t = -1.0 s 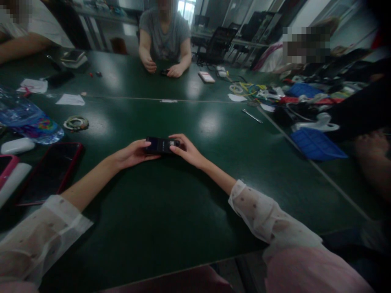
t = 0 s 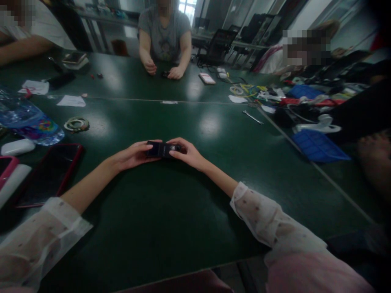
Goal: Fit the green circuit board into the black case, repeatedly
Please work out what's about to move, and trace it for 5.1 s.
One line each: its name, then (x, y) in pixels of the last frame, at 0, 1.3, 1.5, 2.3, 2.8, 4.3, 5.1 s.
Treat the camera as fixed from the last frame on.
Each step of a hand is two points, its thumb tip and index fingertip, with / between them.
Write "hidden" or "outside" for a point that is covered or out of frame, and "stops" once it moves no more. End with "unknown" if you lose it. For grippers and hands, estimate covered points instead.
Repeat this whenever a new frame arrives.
black plastic case: (164, 150) (165, 148) (165, 148) (168, 143) (168, 144) (180, 132) (183, 134)
left hand: (153, 146)/(160, 141) (151, 139)/(158, 140) (151, 138)/(159, 140) (147, 133)/(160, 140) (156, 153)/(161, 142) stops
right hand: (170, 153)/(167, 145) (166, 160)/(167, 141) (167, 158)/(167, 141) (168, 155)/(171, 139) (169, 153)/(173, 138) (180, 140)/(187, 130) (182, 142)/(187, 130)

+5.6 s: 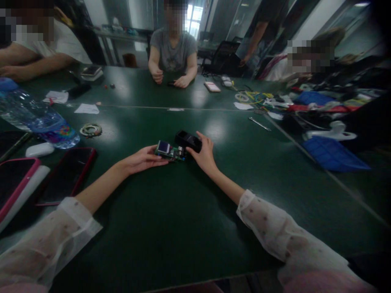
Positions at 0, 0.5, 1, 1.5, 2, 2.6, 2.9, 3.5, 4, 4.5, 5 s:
black plastic case: (189, 142) (188, 142) (189, 137) (177, 146) (173, 152) stops
left hand: (162, 159)/(168, 146) (162, 158)/(167, 145) (161, 158)/(167, 146) (162, 159)/(167, 147) (160, 162)/(166, 148) (161, 152)/(166, 148) (161, 154)/(167, 148) (161, 152)/(166, 147) (160, 149)/(166, 147) (159, 146)/(166, 146) (157, 142)/(166, 145)
right hand: (188, 148)/(195, 132) (189, 149)/(194, 136) (189, 147)/(198, 132) (178, 157)/(183, 140) (174, 163)/(177, 145) (174, 165)/(176, 148) (175, 165)/(176, 148) (174, 165)/(176, 148) (173, 165)/(173, 145) stops

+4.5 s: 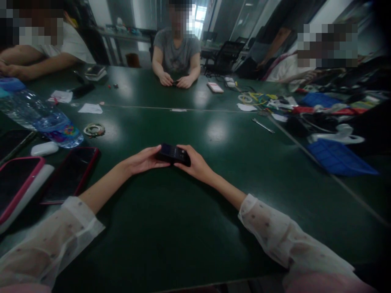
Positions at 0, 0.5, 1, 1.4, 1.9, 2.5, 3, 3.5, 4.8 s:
black plastic case: (174, 155) (174, 153) (192, 136) (190, 141) (190, 143) (190, 143) (184, 142) (175, 154) (174, 154)
left hand: (162, 146)/(169, 147) (160, 143)/(169, 145) (161, 149)/(168, 146) (161, 148)/(169, 147) (161, 149)/(169, 147) (161, 148)/(169, 147) (162, 150)/(169, 147) (155, 137)/(169, 147) (162, 148)/(168, 147)
right hand: (176, 165)/(176, 146) (177, 165)/(177, 145) (191, 147)/(201, 131) (192, 149)/(196, 136) (191, 150)/(197, 136) (191, 151)/(196, 137) (185, 154)/(192, 136) (177, 163)/(179, 145) (176, 165)/(177, 147)

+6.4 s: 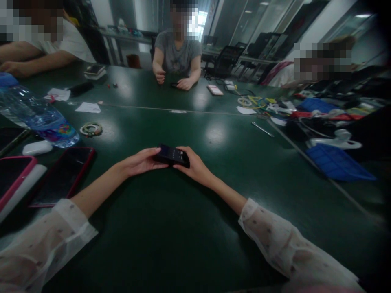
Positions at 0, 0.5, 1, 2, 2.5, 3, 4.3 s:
black plastic case: (173, 156) (184, 144) (191, 141) (191, 142) (194, 138) (176, 150) (172, 157)
right hand: (175, 166)/(176, 149) (183, 155)/(190, 139) (192, 149)/(198, 135) (192, 150)/(198, 137) (193, 149)/(203, 133) (179, 161)/(184, 142) (175, 168)/(177, 150)

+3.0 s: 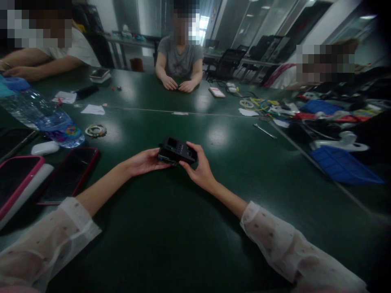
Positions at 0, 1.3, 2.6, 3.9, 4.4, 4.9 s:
black plastic case: (178, 151) (175, 157) (174, 157) (192, 143) (190, 146) (189, 143)
left hand: (162, 153)/(169, 149) (164, 151)/(167, 150) (161, 145)/(168, 148) (163, 150)/(170, 149) stops
right hand: (181, 162)/(186, 143) (177, 168)/(179, 151) (177, 168)/(179, 151) (193, 151)/(199, 138) (191, 154)/(198, 138) (189, 154)/(198, 137)

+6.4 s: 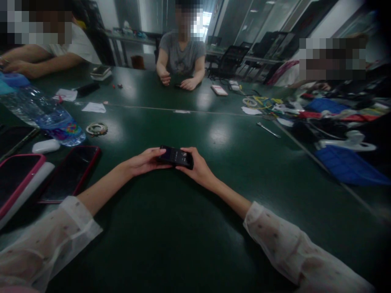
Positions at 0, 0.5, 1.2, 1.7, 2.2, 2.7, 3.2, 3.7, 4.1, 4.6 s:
black plastic case: (176, 157) (176, 155) (176, 155) (177, 156) (180, 150) (198, 137) (197, 141) (194, 143) stops
left hand: (166, 150)/(170, 149) (162, 145)/(170, 147) (162, 145)/(170, 147) (162, 144)/(170, 147) (161, 145)/(171, 147) (163, 148)/(171, 148) (163, 149)/(171, 148) (163, 151)/(171, 148) (167, 151)/(173, 149) (164, 159)/(170, 146)
right hand: (178, 168)/(180, 150) (178, 167)/(182, 151) (178, 167)/(182, 151) (178, 166)/(182, 151) (181, 161)/(188, 146) (197, 148)/(209, 135) (197, 148)/(204, 137) (194, 150)/(201, 136) stops

